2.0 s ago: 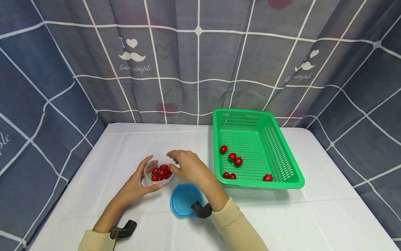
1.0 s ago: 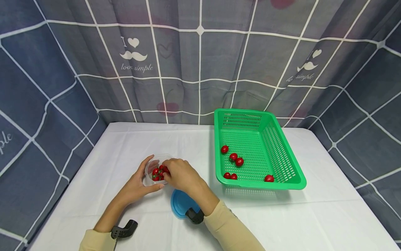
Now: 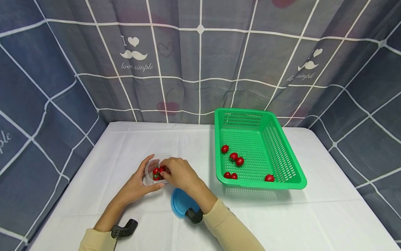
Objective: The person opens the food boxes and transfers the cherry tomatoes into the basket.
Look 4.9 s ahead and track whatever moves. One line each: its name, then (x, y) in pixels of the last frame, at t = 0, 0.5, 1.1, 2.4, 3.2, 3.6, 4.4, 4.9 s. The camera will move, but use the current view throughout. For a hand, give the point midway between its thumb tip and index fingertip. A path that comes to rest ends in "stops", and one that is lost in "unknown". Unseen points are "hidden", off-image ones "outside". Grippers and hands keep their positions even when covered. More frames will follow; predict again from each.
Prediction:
red cherry tomato: (164, 169) (163, 168) (163, 164) (192, 138) (228, 131) (234, 134) (226, 158) (226, 158)
right hand: (158, 172) (157, 170) (158, 166) (189, 139) (227, 129) (233, 132) (232, 134) (227, 134)

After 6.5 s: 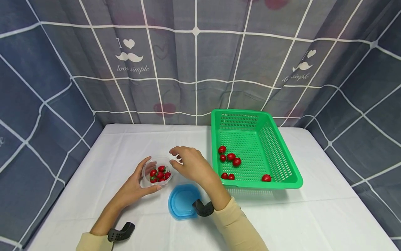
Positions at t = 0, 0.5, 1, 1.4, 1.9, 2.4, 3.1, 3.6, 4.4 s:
right hand: (167, 159) (157, 170) (156, 174) (156, 176) (156, 176) (157, 178) (155, 179) stops

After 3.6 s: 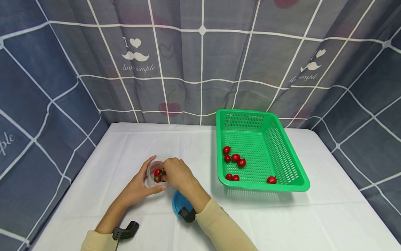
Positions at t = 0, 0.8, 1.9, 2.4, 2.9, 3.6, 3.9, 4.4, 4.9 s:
red cherry tomato: (163, 174) (163, 172) (172, 159) (188, 148) (214, 138) (237, 136) (239, 138) (238, 172) (238, 172)
right hand: (160, 178) (158, 176) (165, 161) (182, 151) (207, 139) (233, 134) (236, 135) (235, 135) (226, 136)

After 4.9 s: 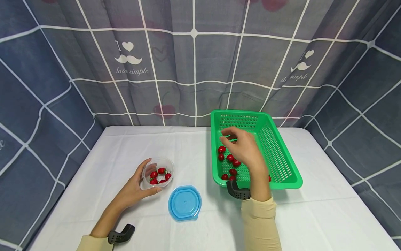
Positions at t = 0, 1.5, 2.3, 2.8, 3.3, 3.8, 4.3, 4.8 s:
right hand: (220, 136) (168, 159) (155, 177) (153, 180) (151, 182) (154, 183) (147, 183) (145, 180)

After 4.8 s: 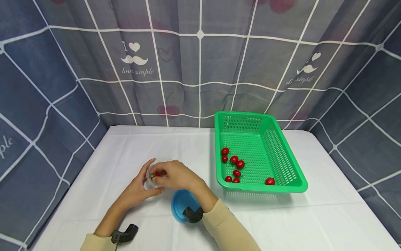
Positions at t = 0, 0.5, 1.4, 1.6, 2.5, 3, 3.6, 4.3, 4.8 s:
red cherry tomato: (157, 175) (160, 168) (177, 155) (184, 150) (219, 139) (234, 137) (236, 141) (230, 172) (230, 172)
right hand: (149, 180) (154, 171) (172, 159) (179, 154) (214, 141) (230, 138) (235, 138) (227, 138) (209, 142)

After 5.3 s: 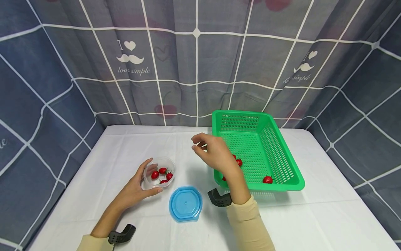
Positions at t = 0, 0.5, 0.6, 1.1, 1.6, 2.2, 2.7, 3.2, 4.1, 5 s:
red cherry tomato: (155, 175) (155, 175) (155, 175) (155, 175) (155, 175) (155, 175) (154, 180) (154, 180) (154, 176) (158, 166)
right hand: (191, 146) (176, 153) (172, 155) (158, 169) (156, 179) (150, 177) (150, 180) (150, 184) (150, 179) (154, 168)

